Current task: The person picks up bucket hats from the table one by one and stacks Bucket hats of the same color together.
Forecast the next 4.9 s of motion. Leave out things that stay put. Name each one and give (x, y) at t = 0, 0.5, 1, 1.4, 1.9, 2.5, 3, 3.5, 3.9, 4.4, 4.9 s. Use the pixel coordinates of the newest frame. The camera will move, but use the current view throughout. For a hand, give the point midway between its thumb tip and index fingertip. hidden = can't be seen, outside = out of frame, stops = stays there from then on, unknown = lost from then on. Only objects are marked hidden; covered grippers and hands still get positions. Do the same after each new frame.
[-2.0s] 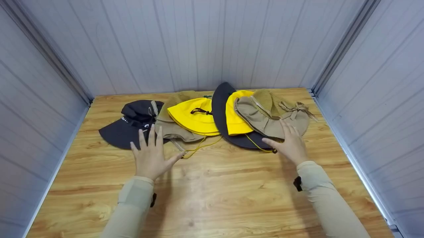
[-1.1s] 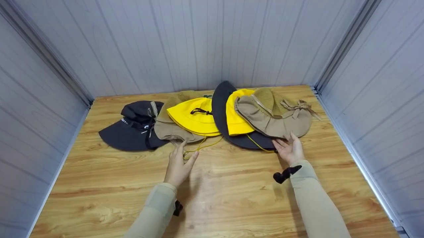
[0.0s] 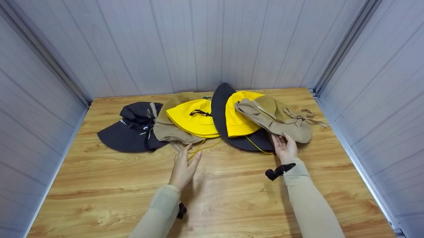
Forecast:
tan bucket hat with knitted crown and bow: (274, 118) (276, 119) (277, 118) (268, 116) (248, 116) (235, 120) (228, 123) (223, 131) (224, 133) (226, 133) (223, 136)
left hand: (193, 147) (195, 145) (199, 139) (202, 131) (204, 127) (205, 128) (201, 136) (196, 136) (195, 140) (193, 136) (178, 131)
right hand: (281, 132) (275, 134) (274, 125) (263, 126) (248, 130) (243, 135) (243, 137) (249, 132) (251, 134) (256, 137) (256, 135)

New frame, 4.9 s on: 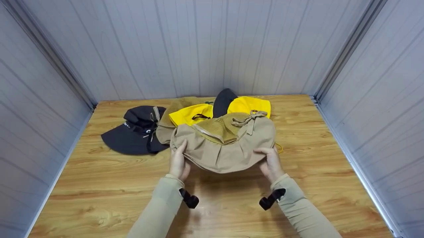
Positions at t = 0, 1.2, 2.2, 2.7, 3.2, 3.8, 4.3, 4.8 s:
tan bucket hat with knitted crown and bow: (223, 141) (212, 163) (179, 183) (169, 193) (168, 191) (170, 190) (171, 189) (160, 187)
left hand: (180, 134) (172, 145) (141, 171) (130, 185) (130, 185) (128, 186) (127, 185) (130, 174)
right hand: (257, 141) (253, 141) (223, 165) (214, 176) (212, 178) (211, 179) (227, 160) (246, 142)

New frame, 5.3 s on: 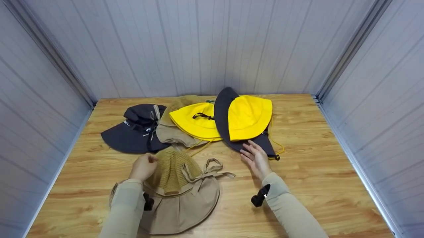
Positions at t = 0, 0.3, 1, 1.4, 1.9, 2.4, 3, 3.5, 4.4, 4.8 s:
yellow bucket hat: (249, 117) (249, 117) (249, 117) (249, 119) (249, 122) (249, 123) (245, 129) (248, 131) (259, 136) (265, 149)
left hand: (154, 160) (168, 151) (220, 138) (226, 135) (225, 134) (227, 133) (219, 131) (215, 132) (221, 134) (224, 147)
right hand: (248, 142) (249, 141) (249, 135) (246, 136) (243, 138) (244, 143) (258, 132) (270, 130) (291, 131) (297, 149)

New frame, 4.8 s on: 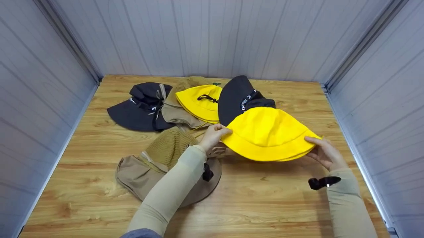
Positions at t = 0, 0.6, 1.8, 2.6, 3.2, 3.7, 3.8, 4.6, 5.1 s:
yellow bucket hat: (270, 134) (270, 163) (272, 168) (272, 169) (271, 168) (267, 168) stops
left hand: (229, 131) (231, 157) (233, 161) (233, 159) (234, 155) (218, 127) (212, 120) (195, 110) (196, 109)
right hand: (301, 136) (303, 172) (302, 180) (307, 178) (302, 169) (277, 157) (274, 157) stops

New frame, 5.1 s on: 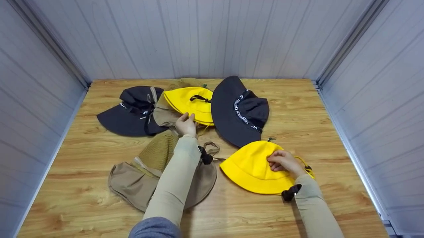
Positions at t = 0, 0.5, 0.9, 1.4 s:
yellow bucket hat with green sprout: (191, 104) (190, 107) (185, 101) (177, 101)
left hand: (189, 112) (185, 114) (177, 112) (169, 113)
right hand: (266, 157) (265, 157) (266, 158) (270, 148)

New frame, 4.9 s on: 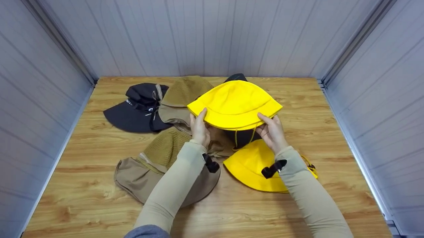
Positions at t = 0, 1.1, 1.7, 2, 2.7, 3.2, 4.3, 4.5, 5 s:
yellow bucket hat with green sprout: (235, 104) (250, 118) (261, 129) (264, 135) (270, 158) (269, 164) stops
left hand: (200, 105) (214, 113) (222, 118) (227, 122) (238, 144) (239, 151) (236, 155) stops
right hand: (259, 108) (279, 114) (290, 122) (291, 126) (292, 151) (290, 158) (286, 160) stops

